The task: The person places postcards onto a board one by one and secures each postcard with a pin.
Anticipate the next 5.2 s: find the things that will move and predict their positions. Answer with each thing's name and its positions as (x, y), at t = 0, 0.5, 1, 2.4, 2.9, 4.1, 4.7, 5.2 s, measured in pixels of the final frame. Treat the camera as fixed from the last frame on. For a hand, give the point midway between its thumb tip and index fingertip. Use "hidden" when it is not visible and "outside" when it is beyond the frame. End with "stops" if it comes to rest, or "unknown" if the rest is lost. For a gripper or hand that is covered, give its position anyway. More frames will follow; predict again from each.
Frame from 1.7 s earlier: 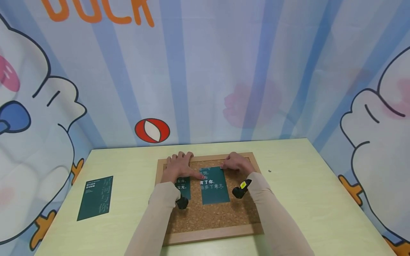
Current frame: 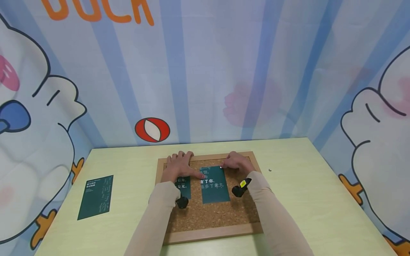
left hand: (199, 162) (198, 162) (198, 162) (198, 162) (199, 162) (199, 162) (197, 160) (165, 159)
right hand: (221, 164) (221, 164) (221, 164) (221, 163) (223, 162) (258, 177) (259, 182) (259, 182)

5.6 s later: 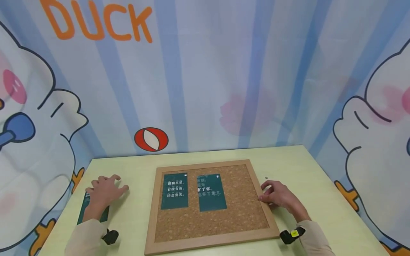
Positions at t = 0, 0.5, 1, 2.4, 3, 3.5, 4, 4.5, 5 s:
dark green postcard with large vertical lettering: (94, 208) (93, 208) (93, 214) (153, 195) (193, 196) (222, 197) (238, 200) (244, 201) (244, 202)
left hand: (129, 179) (103, 193) (101, 198) (155, 181) (194, 184) (220, 186) (234, 188) (237, 189) (240, 190)

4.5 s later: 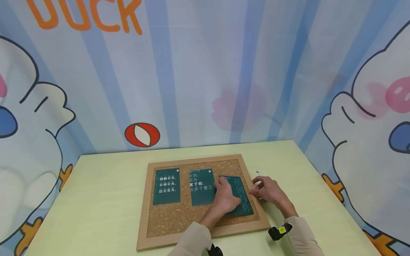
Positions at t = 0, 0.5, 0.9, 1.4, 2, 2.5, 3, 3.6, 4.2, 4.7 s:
small silver pushpin: (258, 171) (258, 171) (258, 171) (258, 171) (258, 171) (258, 171) (258, 171) hidden hidden (243, 174)
left hand: (229, 184) (232, 185) (232, 186) (234, 187) (236, 218) stops
right hand: (247, 183) (247, 183) (245, 183) (245, 185) (245, 185) (245, 183) (252, 174) (252, 170) (250, 170) (240, 171)

